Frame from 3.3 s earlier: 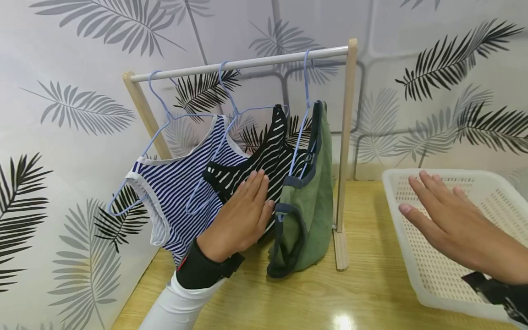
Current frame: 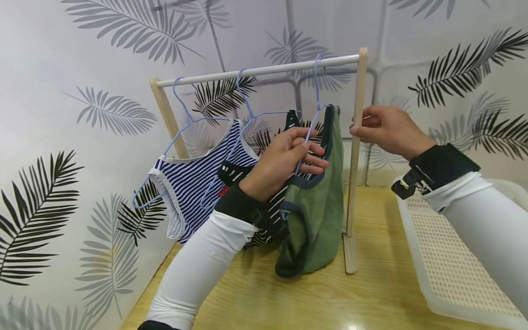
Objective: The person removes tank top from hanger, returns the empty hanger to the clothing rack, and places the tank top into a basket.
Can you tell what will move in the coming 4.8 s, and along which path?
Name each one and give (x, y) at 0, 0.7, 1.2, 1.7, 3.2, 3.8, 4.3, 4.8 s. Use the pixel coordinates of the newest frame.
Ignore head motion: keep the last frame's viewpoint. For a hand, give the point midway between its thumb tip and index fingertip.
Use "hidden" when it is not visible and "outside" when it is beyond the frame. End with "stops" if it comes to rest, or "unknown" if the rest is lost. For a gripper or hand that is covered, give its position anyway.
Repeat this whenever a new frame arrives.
green tank top with navy trim: (317, 213) (306, 200) (303, 199) (296, 206) (290, 258) (285, 269) (284, 265) (285, 260)
light blue wire hanger: (314, 137) (296, 119) (287, 116) (288, 123) (277, 194) (285, 211) (282, 214) (279, 208)
left hand: (311, 140) (296, 128) (287, 125) (277, 122) (256, 208) (248, 222) (240, 216) (240, 209)
right hand: (347, 130) (345, 130) (347, 129) (347, 130) (345, 130) (345, 127) (350, 134) (356, 148)

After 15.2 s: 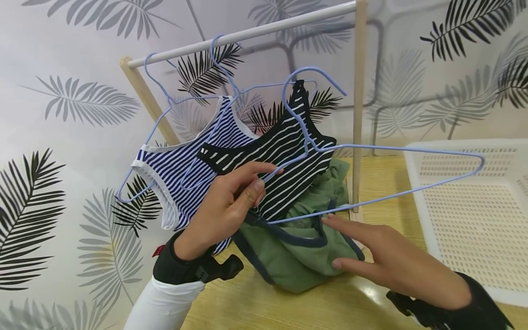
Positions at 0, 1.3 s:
green tank top with navy trim: (302, 243) (314, 245)
light blue wire hanger: (318, 176) (353, 205)
left hand: (272, 176) (299, 192)
right hand: (324, 235) (408, 188)

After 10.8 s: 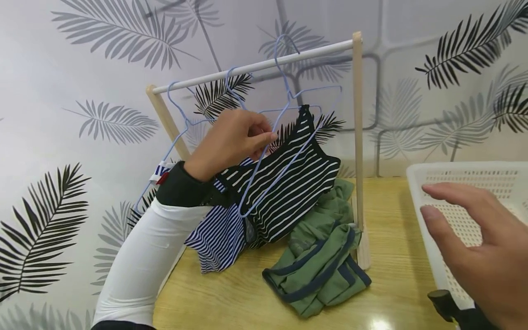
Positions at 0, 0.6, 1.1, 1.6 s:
light blue wire hanger: (290, 130) (295, 132) (303, 138) hidden
left hand: (274, 142) (285, 137) (293, 143) unknown
right hand: (414, 191) (370, 207) (403, 197) unknown

